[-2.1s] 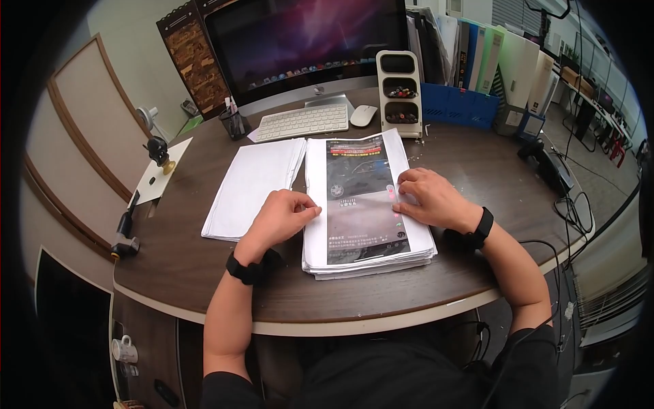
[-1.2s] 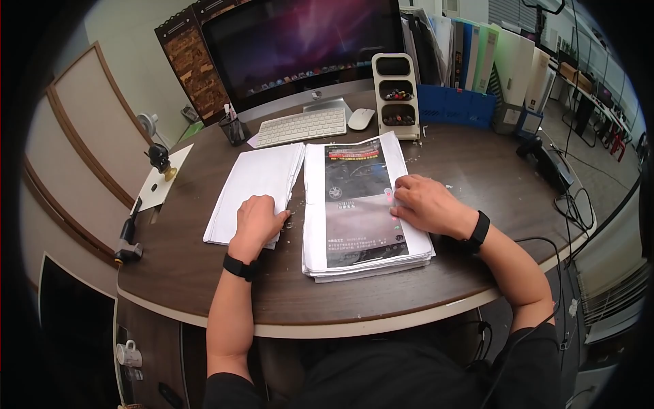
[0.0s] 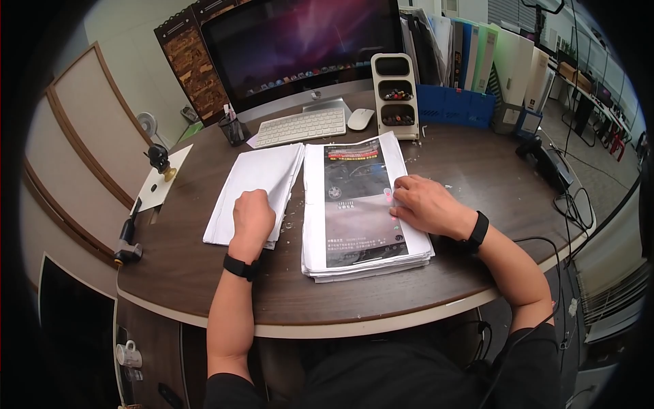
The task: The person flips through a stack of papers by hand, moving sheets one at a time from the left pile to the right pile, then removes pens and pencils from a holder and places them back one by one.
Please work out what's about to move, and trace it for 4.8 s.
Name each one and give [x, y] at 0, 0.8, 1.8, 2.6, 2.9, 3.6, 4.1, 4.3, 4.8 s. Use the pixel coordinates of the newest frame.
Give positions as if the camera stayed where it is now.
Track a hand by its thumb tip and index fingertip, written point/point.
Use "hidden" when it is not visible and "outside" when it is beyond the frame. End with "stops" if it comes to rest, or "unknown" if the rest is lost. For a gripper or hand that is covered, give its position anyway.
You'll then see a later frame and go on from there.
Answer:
sheet with purple flowchart: [257, 184] [348, 164] [354, 201] stops
left hand: [262, 203]/[262, 205] [306, 196]/[308, 177] [314, 208]/[302, 196] [316, 214]/[306, 214] [316, 215]/[307, 215] [317, 219]/[305, 219] [318, 220]/[303, 220] [318, 220]/[303, 220] [313, 213]/[299, 214]

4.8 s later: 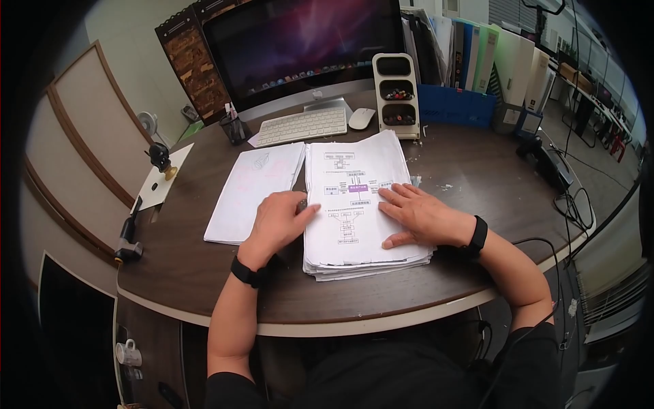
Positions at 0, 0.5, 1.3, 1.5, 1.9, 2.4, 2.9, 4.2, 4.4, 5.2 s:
left hand: [315, 211]/[300, 213] [285, 212]/[270, 214] [278, 201]/[270, 210] [274, 201]/[269, 209] [271, 204]/[267, 207] [268, 203]/[266, 204] [272, 206]/[269, 208] [276, 209]/[271, 211] stops
right hand: [386, 247]/[384, 205] [385, 247]/[385, 205] [386, 248]/[387, 205] [386, 248]/[392, 205] [386, 247]/[395, 206] [386, 247]/[396, 207] [385, 247]/[399, 209] stops

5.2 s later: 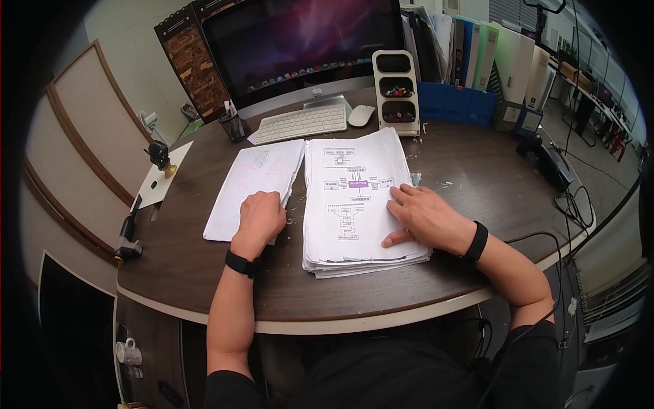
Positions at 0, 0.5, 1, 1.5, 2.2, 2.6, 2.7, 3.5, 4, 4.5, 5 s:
sheet with crayon tree drawing: [255, 184] [255, 184] [255, 185] [256, 185] [283, 96] [363, 183] [361, 192] [362, 198] stops
left hand: [276, 207]/[271, 209] [277, 207]/[272, 208] [277, 207]/[272, 209] [277, 207]/[272, 209] [257, 168]/[235, 137] [315, 205]/[316, 192] [317, 209]/[318, 199] [318, 212]/[317, 208] [319, 221]/[317, 211] [313, 228]/[313, 218] [286, 208]/[270, 214]
right hand: [388, 244]/[403, 210] [388, 244]/[402, 210] [388, 243]/[407, 214] [388, 243]/[407, 214] [387, 242]/[407, 214] [390, 228]/[387, 210] [391, 231]/[387, 210] [416, 188]/[419, 180] [385, 242]/[388, 204] stops

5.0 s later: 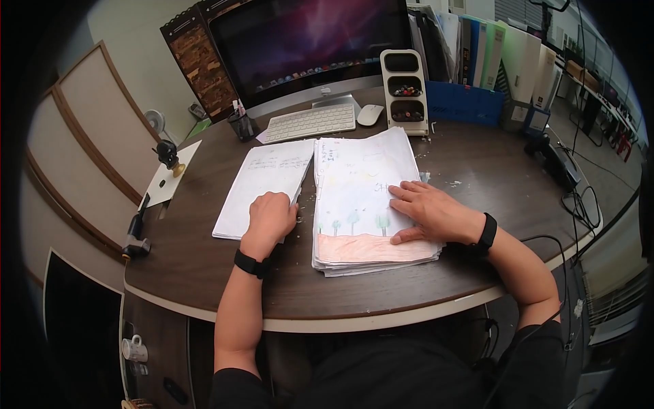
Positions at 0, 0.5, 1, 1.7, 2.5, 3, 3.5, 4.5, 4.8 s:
sheet with black-and-white photos: [264, 184] [271, 178] [264, 180] [336, 150] [367, 195] stops
left hand: [295, 206]/[280, 212] [264, 190]/[261, 191] [284, 195]/[272, 202] [285, 173]/[291, 155] [331, 215]/[325, 197] [333, 218]/[327, 195] [335, 217]/[330, 198] [299, 206]/[284, 208] [290, 206]/[281, 211]
right hand: [395, 243]/[398, 205] [395, 243]/[398, 205] [395, 243]/[397, 205] [397, 241]/[391, 205] [410, 200]/[409, 173] [410, 180]/[405, 162] [408, 197]/[417, 187] [391, 223]/[395, 185] [391, 242]/[390, 204]

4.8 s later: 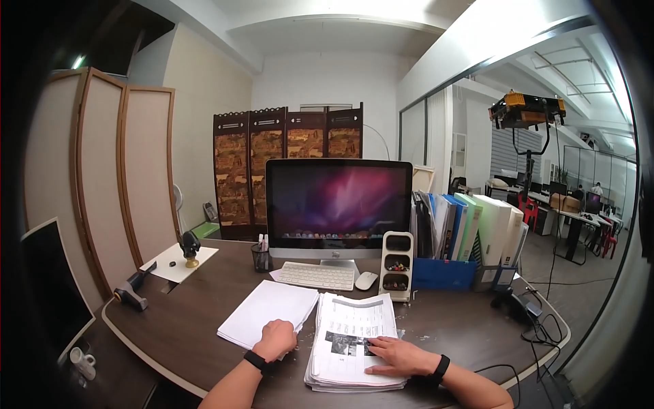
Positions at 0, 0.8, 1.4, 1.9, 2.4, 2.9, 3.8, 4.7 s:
mostly blank white sheet: [269, 312] [302, 269] [352, 329] [358, 336] stops
sheet with printed tables: hidden [275, 315] [275, 315] [275, 315] [275, 315] [275, 315] [276, 313] [340, 309]
left hand: [295, 335]/[285, 336] [287, 301]/[288, 283] [322, 332]/[325, 330] [329, 346]/[328, 347] [328, 346]/[328, 346] [328, 346]/[327, 347] [297, 338]/[283, 334] [304, 312]/[308, 300]
right hand: [369, 371]/[371, 348] [369, 372]/[373, 349] [370, 372]/[369, 351] [385, 354]/[382, 341] [407, 331]/[404, 327] [385, 342]/[388, 331] [374, 361]/[380, 348] [374, 361]/[379, 348]

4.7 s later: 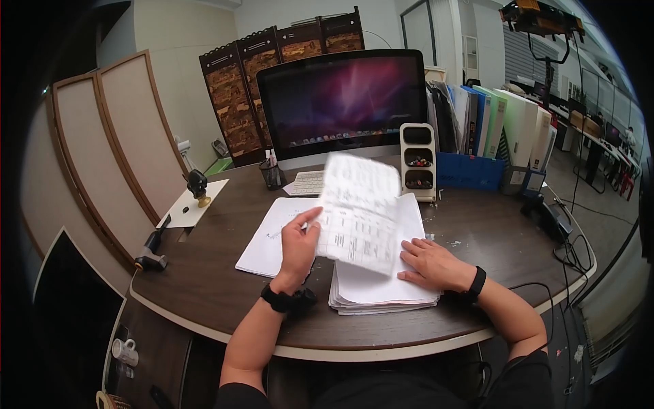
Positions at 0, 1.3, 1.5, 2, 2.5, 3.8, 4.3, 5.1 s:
sheet with printed tables: [358, 214] [382, 247] stops
sheet with blue and colored drawings: [270, 235] [270, 235] [270, 235] [270, 235] [270, 235] [285, 233] [286, 229] [287, 225]
left hand: [317, 224]/[320, 209] [351, 257]/[346, 256] [351, 258]/[347, 258] [319, 236]/[311, 238] [321, 256]/[303, 255] [311, 249]/[307, 252] [302, 245]/[303, 244] [298, 243]/[299, 239]
right hand: [403, 275]/[408, 258] [407, 255]/[413, 235] [399, 279]/[404, 255] stops

